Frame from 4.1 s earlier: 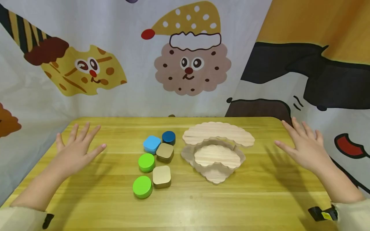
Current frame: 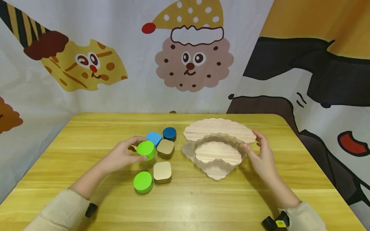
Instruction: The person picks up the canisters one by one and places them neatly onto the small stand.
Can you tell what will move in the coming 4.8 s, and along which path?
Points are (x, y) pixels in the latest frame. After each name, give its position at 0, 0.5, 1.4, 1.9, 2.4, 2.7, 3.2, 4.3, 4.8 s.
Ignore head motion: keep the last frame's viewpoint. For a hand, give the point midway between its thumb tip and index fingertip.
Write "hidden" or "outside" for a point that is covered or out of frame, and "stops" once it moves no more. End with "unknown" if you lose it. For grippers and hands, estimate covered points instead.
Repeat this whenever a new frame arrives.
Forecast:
round green canister: (146, 151) (156, 149) (187, 147) (202, 139) (219, 132) (226, 129) (235, 127) (246, 129) (247, 130)
left hand: (148, 149) (159, 148) (190, 147) (206, 138) (223, 130) (231, 128) (240, 126) (250, 127) (252, 127)

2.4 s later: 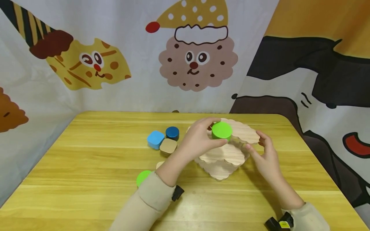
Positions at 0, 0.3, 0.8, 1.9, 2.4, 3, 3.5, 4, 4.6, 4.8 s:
round green canister: (222, 132) (229, 129) (239, 127) (250, 129) stops
left hand: (226, 130) (234, 128) (243, 126) (254, 127) (255, 127) (254, 125) (249, 133) (219, 149) (169, 162) (161, 165)

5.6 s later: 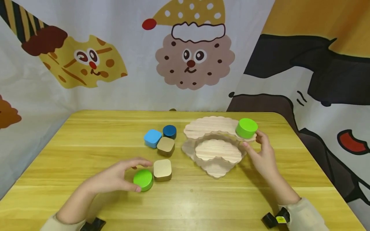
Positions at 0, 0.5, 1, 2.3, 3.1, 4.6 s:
round green canister: (143, 180) (143, 180) (144, 180) (148, 165) (173, 152) (210, 136)
left hand: (147, 177) (145, 180) (145, 180) (150, 164) (176, 151) (214, 135)

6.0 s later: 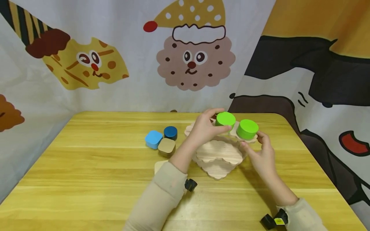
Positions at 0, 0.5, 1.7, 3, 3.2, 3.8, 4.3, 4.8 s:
left hand: (229, 118) (232, 118) (232, 118) (227, 129) (223, 135) (185, 136) (163, 133) (155, 130)

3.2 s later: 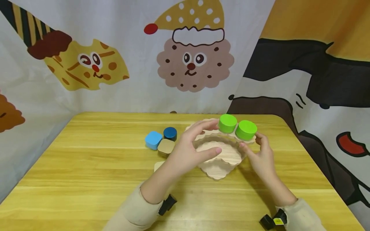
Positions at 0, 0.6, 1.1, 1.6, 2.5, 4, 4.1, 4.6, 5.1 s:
light blue square canister: (154, 141) (154, 141) (154, 141) (154, 141) (154, 141) (152, 140) (152, 140) (150, 133) (154, 129)
left hand: (222, 135) (185, 136) (163, 133) (154, 130) (151, 134) (151, 138) (150, 137) (149, 131) (152, 128)

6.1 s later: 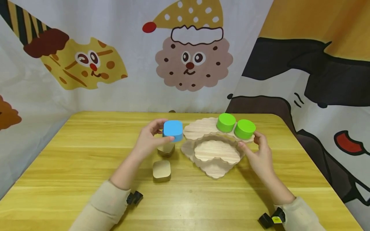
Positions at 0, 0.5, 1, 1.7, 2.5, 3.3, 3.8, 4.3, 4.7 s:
light blue square canister: (173, 131) (187, 129) (202, 127) (206, 122) stops
left hand: (172, 129) (187, 128) (200, 125) (206, 120) (205, 119) (197, 117) (183, 119) (170, 122) (161, 121)

